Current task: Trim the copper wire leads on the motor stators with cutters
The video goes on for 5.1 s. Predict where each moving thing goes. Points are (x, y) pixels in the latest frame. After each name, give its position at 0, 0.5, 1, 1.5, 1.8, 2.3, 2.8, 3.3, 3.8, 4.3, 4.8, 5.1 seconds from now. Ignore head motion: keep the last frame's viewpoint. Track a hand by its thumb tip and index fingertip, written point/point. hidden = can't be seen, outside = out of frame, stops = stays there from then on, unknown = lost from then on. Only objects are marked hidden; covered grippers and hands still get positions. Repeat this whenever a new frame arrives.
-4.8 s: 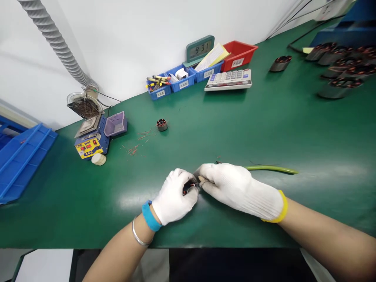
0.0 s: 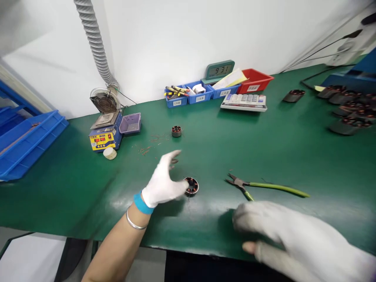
motor stator with copper windings: (191, 186) (197, 191) (199, 194) (202, 194) (203, 196) (207, 198) (209, 198) (210, 199) (212, 203) (213, 204) (210, 201) (209, 203)
left hand: (189, 185)/(182, 154) (203, 200)/(191, 161) (200, 195)/(201, 186) (197, 190)/(205, 191) (199, 192)/(206, 192) (205, 194)/(213, 192) (208, 196)/(211, 198) (202, 186)/(204, 188) (207, 193)/(212, 197) (205, 187)/(201, 173) (218, 216)/(206, 199) (216, 217)/(211, 183)
right hand: (239, 232)/(234, 229) (206, 180)/(204, 185) (214, 188)/(204, 168) (222, 184)/(213, 183) (223, 192)/(208, 186) (230, 189)/(217, 184) (232, 191)/(217, 178) (225, 195)/(209, 169) (225, 184)/(215, 182) (230, 196)/(218, 189) (222, 196)/(218, 201) (226, 191)/(221, 192)

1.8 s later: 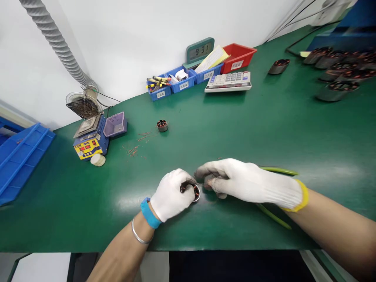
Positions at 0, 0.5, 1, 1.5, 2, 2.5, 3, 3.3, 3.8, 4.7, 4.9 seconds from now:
motor stator with copper windings: (191, 192) (195, 193) (197, 193) (199, 194) (200, 198) (200, 200) (198, 197) (198, 199) (210, 191) (198, 192) (199, 192)
left hand: (188, 188)/(195, 187) (194, 188)/(202, 185) (197, 190)/(200, 192) (191, 181)/(193, 183) (196, 187)/(201, 191) (193, 182)/(187, 168) (209, 209)/(196, 193) (206, 211)/(200, 176) (213, 198)/(213, 199) (205, 199)/(199, 190) (207, 201)/(200, 188)
right hand: (212, 184)/(197, 180) (219, 179)/(207, 175) (221, 181)/(206, 169) (215, 186)/(197, 161) (214, 174)/(204, 174) (220, 187)/(208, 180) (209, 190)/(206, 195) (215, 182)/(211, 183) (216, 186)/(216, 189) (206, 175)/(203, 176) (206, 174)/(204, 173)

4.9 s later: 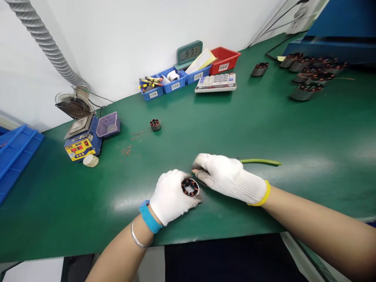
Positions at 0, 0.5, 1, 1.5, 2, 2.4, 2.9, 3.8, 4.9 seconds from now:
motor stator with copper windings: (190, 187) (190, 187) (191, 189) (195, 192) (195, 193) (194, 190) (194, 190) (198, 193) (197, 188)
left hand: (197, 195)/(191, 183) (201, 198)/(188, 182) (202, 198)/(188, 187) (203, 202)/(191, 163) (200, 201)/(186, 158) (204, 199)/(183, 158) (204, 197)/(187, 160) (201, 190)/(194, 165) (200, 188)/(190, 168)
right hand: (196, 169)/(195, 169) (220, 185)/(222, 184) (196, 177)/(197, 180) (190, 174)/(202, 176) (193, 173)/(201, 175) (217, 203)/(208, 199) (217, 190)/(214, 188) (215, 185)/(216, 189) (211, 186)/(205, 190)

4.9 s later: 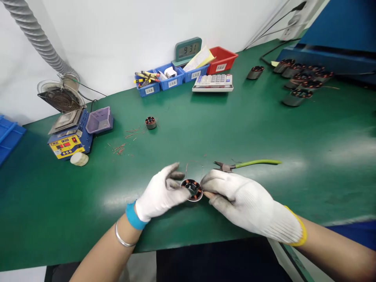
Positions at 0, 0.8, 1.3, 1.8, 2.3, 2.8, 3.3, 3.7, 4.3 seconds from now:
motor stator with copper windings: (192, 190) (199, 207) (201, 220) (189, 197) (185, 195) (186, 198) (186, 198) (187, 197) (189, 200)
left hand: (196, 191)/(185, 169) (197, 197)/(204, 212) (206, 233)/(194, 209) (192, 205)/(191, 187) (194, 208)/(186, 169) (192, 210)/(191, 173) (192, 209)/(192, 174) (192, 210)/(192, 174) (197, 213)/(194, 178)
right hand: (207, 189)/(200, 193) (222, 207)/(225, 219) (221, 218)/(230, 225) (216, 199)/(211, 200) (203, 195)/(190, 189) (212, 205)/(210, 206) (207, 209)/(198, 209) (207, 195)/(197, 183) (210, 201)/(200, 193)

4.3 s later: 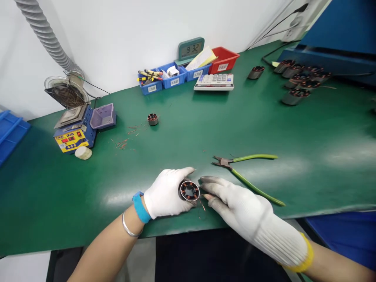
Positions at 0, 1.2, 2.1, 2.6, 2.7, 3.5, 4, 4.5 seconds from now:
motor stator with copper windings: (189, 191) (206, 199) (190, 184) (189, 188) (190, 191) (191, 187) (187, 188) (187, 188)
left hand: (196, 202)/(194, 171) (206, 223)/(204, 226) (197, 195)/(186, 174) (201, 199)/(187, 178) (203, 205)/(190, 181) (191, 190)/(190, 191) (196, 194)/(187, 195) (190, 193)/(188, 194)
right hand: (208, 192)/(199, 185) (208, 188)/(209, 190) (209, 181)/(204, 188) (213, 180)/(204, 185) (212, 181)/(203, 185) (213, 184)/(208, 180) (205, 185)/(201, 185) (209, 173)/(209, 178)

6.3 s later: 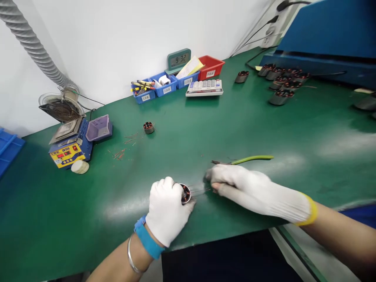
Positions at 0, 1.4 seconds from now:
left hand: (186, 195)/(179, 197) (183, 202)/(177, 203)
right hand: (212, 181)/(215, 190) (190, 194)/(186, 183)

